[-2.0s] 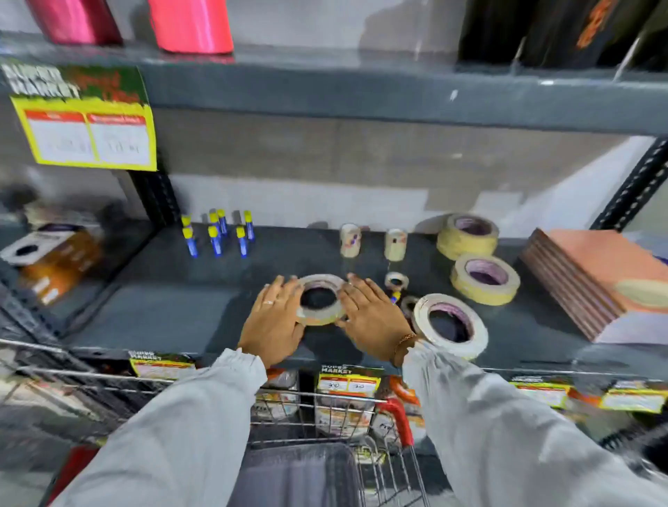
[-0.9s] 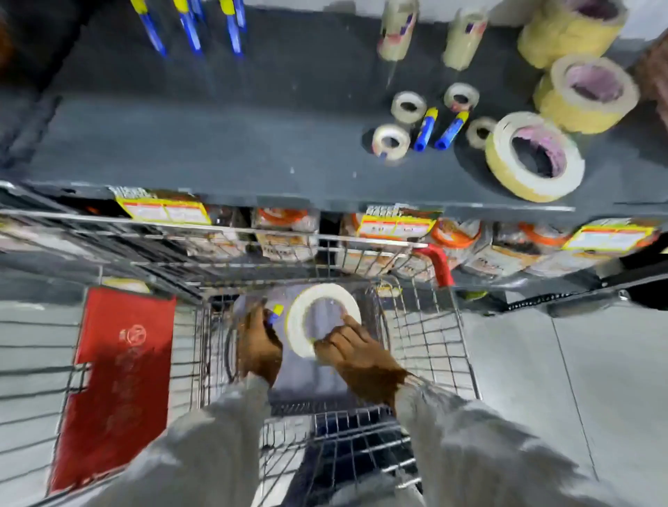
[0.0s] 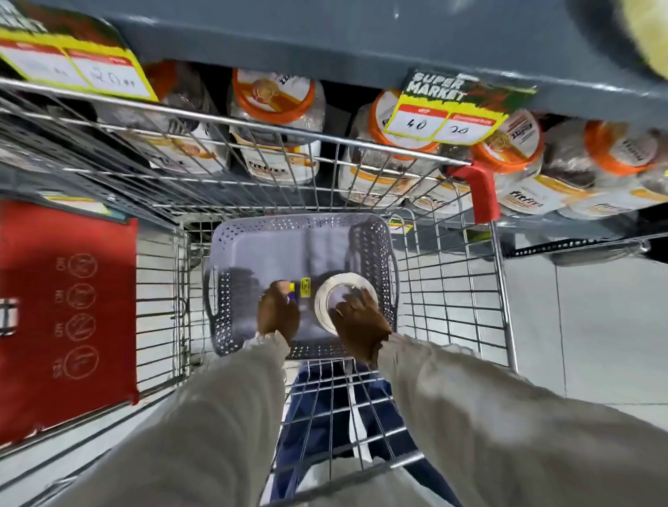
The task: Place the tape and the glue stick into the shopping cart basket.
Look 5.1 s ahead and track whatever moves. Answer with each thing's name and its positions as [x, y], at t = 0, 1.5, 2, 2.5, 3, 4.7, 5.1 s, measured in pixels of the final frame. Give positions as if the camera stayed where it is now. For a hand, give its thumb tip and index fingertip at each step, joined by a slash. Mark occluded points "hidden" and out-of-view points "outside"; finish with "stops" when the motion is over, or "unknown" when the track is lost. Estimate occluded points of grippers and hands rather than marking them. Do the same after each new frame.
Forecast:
blue glue stick with yellow cap: [291, 292] hidden [237, 310] stops
blue glue stick with yellow cap: outside outside outside outside outside [281, 341] [271, 392]
blue glue stick with yellow cap: outside outside outside outside hidden [316, 344] [334, 389]
small clear tape roll: hidden [319, 104] [283, 288] hidden hidden [262, 296] [262, 296]
small clear tape roll: hidden [407, 12] [340, 332] [300, 318] stops
left hand: [291, 298]/[292, 286] [354, 108]/[300, 62] [290, 296]/[283, 292] [270, 257]/[281, 220] outside [275, 318]/[272, 292] [330, 208]/[345, 179]
right hand: [347, 321]/[341, 319] [404, 22]/outside [341, 339]/[338, 296] [332, 276]/[328, 244] outside [328, 314]/[321, 308] [390, 35]/[380, 24]

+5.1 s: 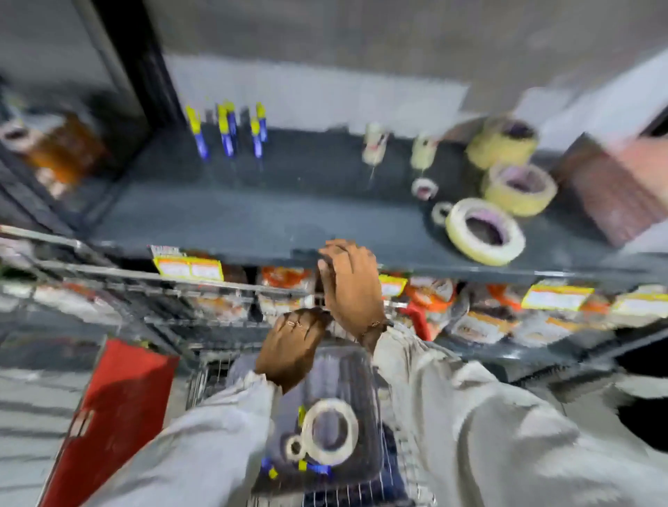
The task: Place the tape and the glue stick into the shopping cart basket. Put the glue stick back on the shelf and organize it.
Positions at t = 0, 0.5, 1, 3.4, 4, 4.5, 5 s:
large masking tape roll: [484, 232] [489, 232] [487, 224] [342, 381] stops
blue glue stick with yellow cap: [268, 467] hidden hidden hidden [270, 462] [279, 447] [198, 337]
blue glue stick with yellow cap: [315, 467] hidden hidden hidden [296, 463] [289, 449] [220, 350]
small clear tape roll: [424, 189] [431, 182] [425, 199] [292, 408] [292, 408] [292, 408] hidden
left hand: [313, 330]/[322, 313] [415, 199]/[438, 176] [430, 199]/[441, 196] unknown
right hand: [331, 254]/[330, 247] [450, 216]/[467, 210] [464, 212]/[471, 211] unknown

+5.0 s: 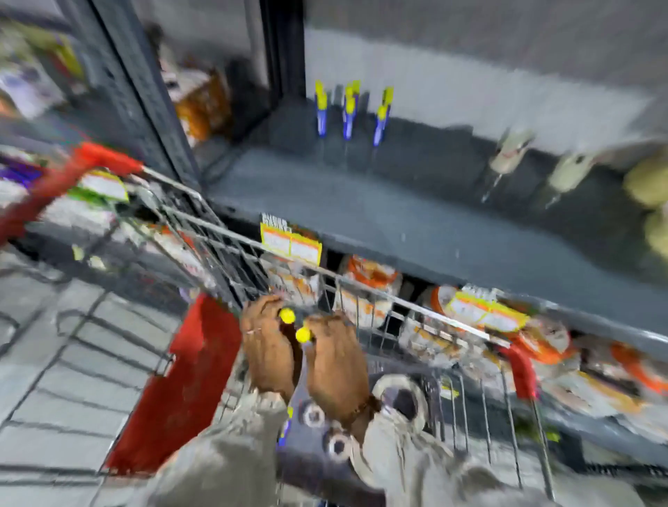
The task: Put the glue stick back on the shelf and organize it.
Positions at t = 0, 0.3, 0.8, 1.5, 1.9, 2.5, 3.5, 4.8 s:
blue glue stick with yellow cap: [285, 426] [285, 426] [285, 426] [285, 426] [292, 419] [301, 407] [379, 158] [378, 154]
blue glue stick with yellow cap: [287, 318] [296, 145] [305, 139] stops
blue glue stick with yellow cap: [304, 337] [357, 141] [345, 142] [340, 149] stops
left hand: [292, 302]/[283, 289] [297, 154]/[293, 162] [306, 155]/[302, 144] [281, 287]/[280, 293] unknown
right hand: [311, 317]/[306, 305] [350, 154]/[350, 139] [349, 153]/[351, 140] [320, 298]/[326, 277] unknown

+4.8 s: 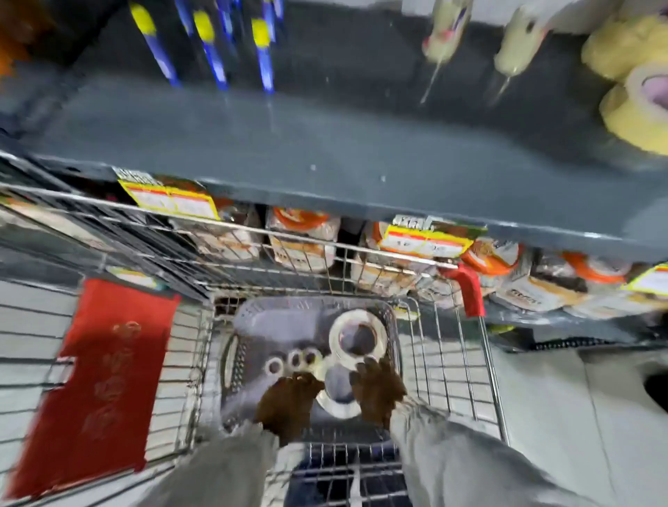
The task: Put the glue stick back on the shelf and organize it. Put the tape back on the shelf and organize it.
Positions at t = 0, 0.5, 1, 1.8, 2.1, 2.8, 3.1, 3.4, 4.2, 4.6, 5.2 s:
large masking tape roll: [339, 387] [338, 383] [387, 332] [624, 84] [660, 16] [666, 31] outside outside outside stops
large masking tape roll: [357, 338] [357, 338] [297, 288] [632, 27] outside outside outside stops

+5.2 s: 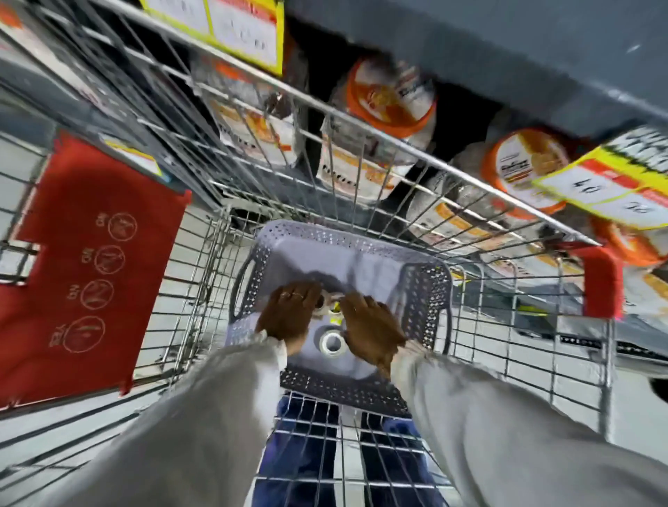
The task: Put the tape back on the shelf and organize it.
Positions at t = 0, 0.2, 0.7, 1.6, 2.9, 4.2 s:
small clear tape roll: hidden hidden [288, 342] hidden hidden outside
small clear tape roll: [333, 343] [333, 343] [333, 343] [333, 343] [333, 343] outside
small clear tape roll: [320, 303] [326, 297] [352, 268] outside outside outside
small clear tape roll: [336, 304] [344, 300] [387, 276] outside outside outside
left hand: [305, 323]/[316, 297] [316, 309]/[323, 305] [345, 298]/[359, 240] outside [335, 308]/[355, 290] outside
right hand: [343, 322]/[341, 295] [337, 333]/[339, 308] [377, 308]/[394, 244] outside [351, 381]/[341, 374] outside

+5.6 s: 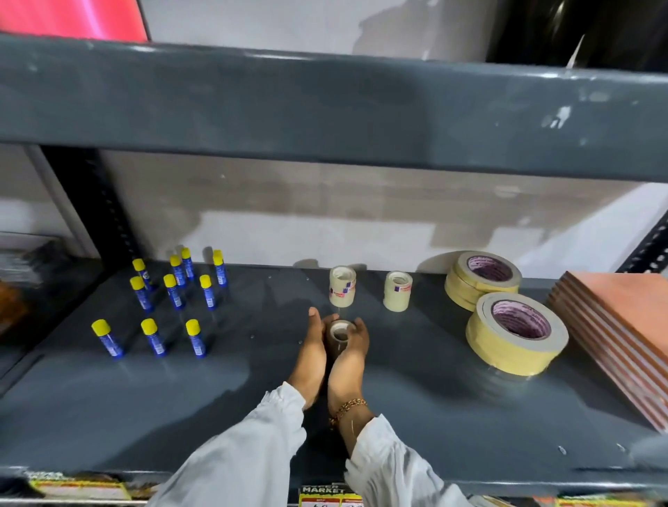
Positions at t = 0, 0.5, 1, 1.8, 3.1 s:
large masking tape roll: [520, 322] [520, 322] [520, 322] [514, 322] [496, 319]
large masking tape roll: [514, 342] [514, 342] [514, 342] [513, 340] [497, 347]

